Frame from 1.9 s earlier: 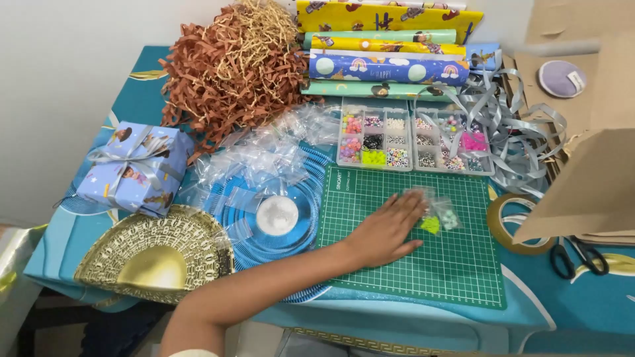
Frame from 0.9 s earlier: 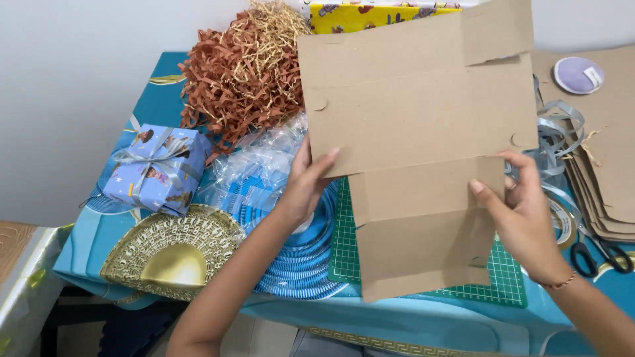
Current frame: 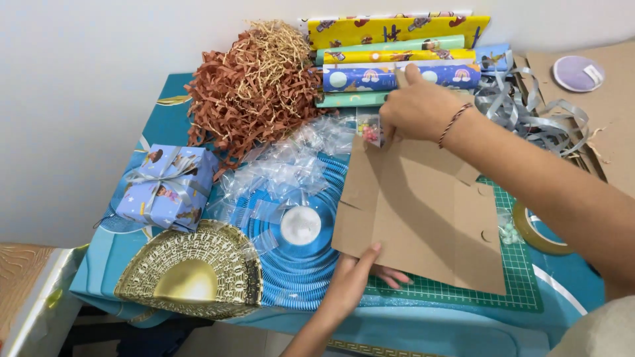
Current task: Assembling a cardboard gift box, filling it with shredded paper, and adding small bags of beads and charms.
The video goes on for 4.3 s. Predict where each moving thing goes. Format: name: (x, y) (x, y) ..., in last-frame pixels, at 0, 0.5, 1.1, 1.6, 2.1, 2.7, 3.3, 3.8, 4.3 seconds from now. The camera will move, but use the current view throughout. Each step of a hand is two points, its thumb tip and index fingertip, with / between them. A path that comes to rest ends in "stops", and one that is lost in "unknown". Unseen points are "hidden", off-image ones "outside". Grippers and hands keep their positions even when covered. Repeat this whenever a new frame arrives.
brown cardboard gift box: (422, 203) (421, 191) (417, 199) (409, 192) (401, 172) (402, 166) stops
left hand: (379, 244)/(385, 232) (376, 260)/(388, 314) (489, 336)/(467, 274) (452, 278)/(446, 276) (446, 231)/(435, 239) (449, 249)/(450, 199) (451, 252)/(451, 199) (448, 256)/(455, 210) (452, 252)/(455, 209)
right hand: (396, 133)/(410, 139) (367, 153)/(355, 152) (518, 256)/(490, 237) (491, 257)/(484, 234) (471, 250)/(465, 242) (460, 247)/(458, 244) (462, 249)/(456, 246) (452, 253)/(450, 247) (458, 237)/(457, 243)

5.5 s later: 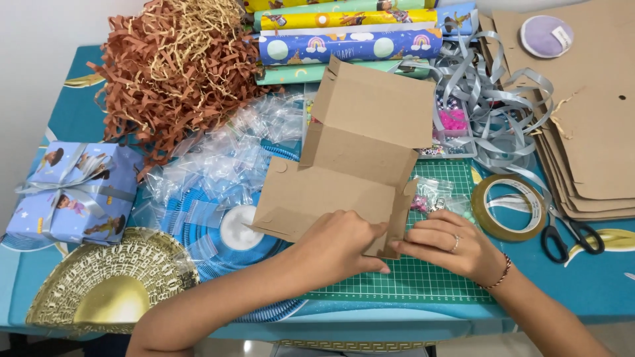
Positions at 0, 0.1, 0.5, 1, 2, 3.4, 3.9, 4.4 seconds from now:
brown cardboard gift box: (349, 167) (349, 167) (349, 170) (348, 176) (362, 192) (360, 195) (368, 196) (370, 209)
left hand: (384, 268)/(382, 229) (384, 271)/(382, 236) (389, 246)/(387, 245) (389, 259)/(388, 254) (414, 179)/(412, 180) (405, 236)/(411, 228) (401, 248)/(417, 222) (309, 187)/(288, 138)
right hand: (405, 239)/(400, 243) (405, 238)/(406, 243) (411, 242)/(408, 235) (430, 199)/(427, 188) (428, 217)/(423, 218) (433, 240)/(422, 230) (432, 228)/(422, 224) (448, 243)/(440, 225)

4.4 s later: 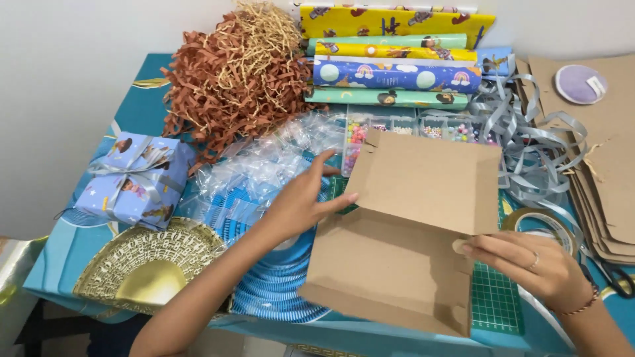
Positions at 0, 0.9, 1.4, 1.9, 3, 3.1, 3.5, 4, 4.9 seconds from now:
brown cardboard gift box: (407, 223) (344, 230) (340, 214) (346, 220) (343, 223) (342, 222) (341, 221) (341, 221) (346, 222)
left hand: (355, 195)/(336, 150) (304, 264)/(275, 242) (297, 267)/(269, 232) (355, 285)/(390, 259) (386, 273)/(414, 271) (386, 270)/(411, 271) (399, 268)/(411, 268) (402, 274)/(416, 267) (401, 286)/(425, 272)
right hand: (479, 266)/(474, 246) (422, 352)/(401, 336) (453, 280)/(456, 269) (442, 291)/(434, 283) (396, 323)/(396, 315) (395, 318)/(391, 307) (388, 325)/(390, 301) (411, 322)/(405, 302) (424, 310)/(419, 301)

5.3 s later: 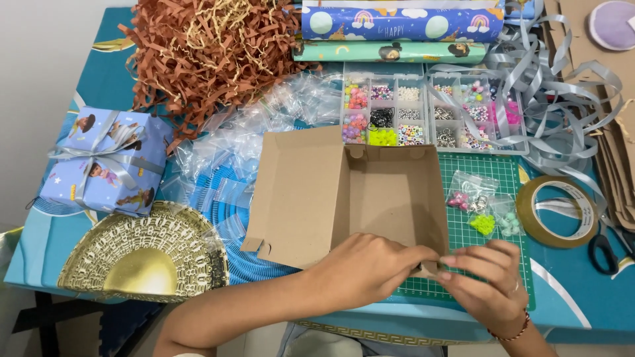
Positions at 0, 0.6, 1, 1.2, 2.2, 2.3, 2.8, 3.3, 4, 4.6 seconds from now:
brown cardboard gift box: (347, 201) (359, 197) (355, 201) (361, 200) (368, 202) (368, 202) (368, 203) (369, 202) (374, 203) (377, 205)
left hand: (413, 267)/(436, 257) (406, 267)/(414, 239) (391, 250)/(372, 260) (396, 258)/(385, 251) (399, 280)/(392, 270) (400, 282)/(391, 270) (398, 258)/(400, 263) (398, 255)/(395, 258) (381, 263)/(382, 255) (377, 256)/(396, 263)
right hand: (428, 280)/(443, 270) (441, 257)/(447, 245) (405, 270)/(400, 263) (396, 269)/(397, 276) (401, 271)/(404, 275) (403, 270)/(405, 275) (403, 263)/(404, 262) (408, 259)/(405, 261) (408, 264)/(409, 275) (407, 263)/(405, 269)

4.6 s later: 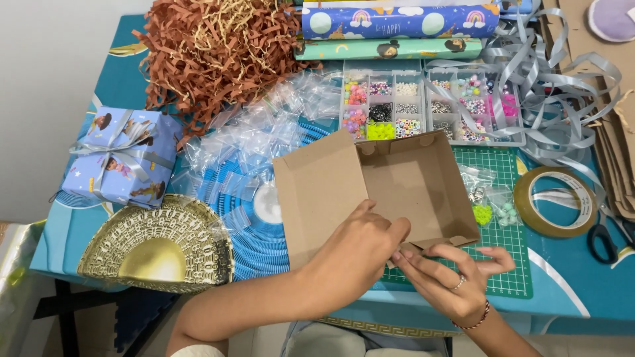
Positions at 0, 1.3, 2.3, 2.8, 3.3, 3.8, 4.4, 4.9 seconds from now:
brown cardboard gift box: (372, 195) (381, 190) (385, 196) (378, 196) (415, 188) (445, 205) (408, 192) (411, 199)
left hand: (372, 244)/(390, 250) (387, 253)/(386, 236) (396, 239)/(393, 254) (384, 265)/(362, 273) (377, 234)/(392, 217) (438, 249)/(432, 191) (434, 246)/(432, 237) (410, 253)/(401, 256)
right hand: (402, 251)/(400, 257) (409, 253)/(415, 240) (406, 235)/(419, 249) (458, 147)/(444, 143) (466, 137)/(472, 124) (488, 187)/(501, 192) (460, 233)/(466, 237) (451, 242)/(482, 246)

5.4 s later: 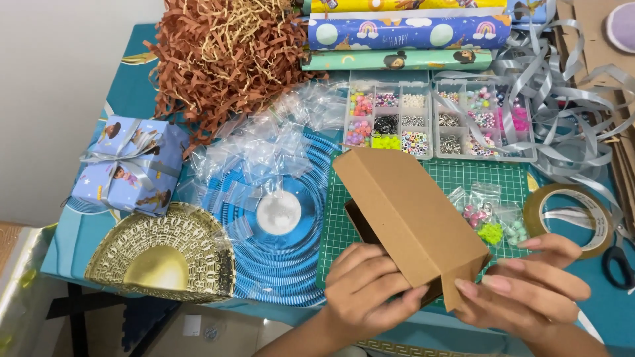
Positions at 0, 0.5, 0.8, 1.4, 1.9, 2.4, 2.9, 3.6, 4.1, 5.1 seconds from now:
brown cardboard gift box: (412, 223) (417, 219) (412, 218) (407, 213) (411, 216) (412, 214) (414, 215) (437, 214) (398, 233) (406, 200)
left hand: (422, 278)/(416, 282) (440, 287)/(433, 284) (435, 280)/(432, 280) (430, 274)/(429, 272) (433, 310)/(422, 265) (451, 315)/(441, 269) (459, 325)/(444, 269) (353, 241)/(320, 205) (348, 276)/(356, 273) (376, 261)/(373, 256)
right hand: (458, 292)/(466, 285) (458, 298)/(472, 300) (447, 286)/(461, 286) (439, 285)/(474, 283) (456, 289)/(468, 279) (468, 279)/(492, 255) (469, 278)/(477, 270) (522, 249)/(520, 244) (454, 175)/(452, 141) (408, 246)/(416, 238)

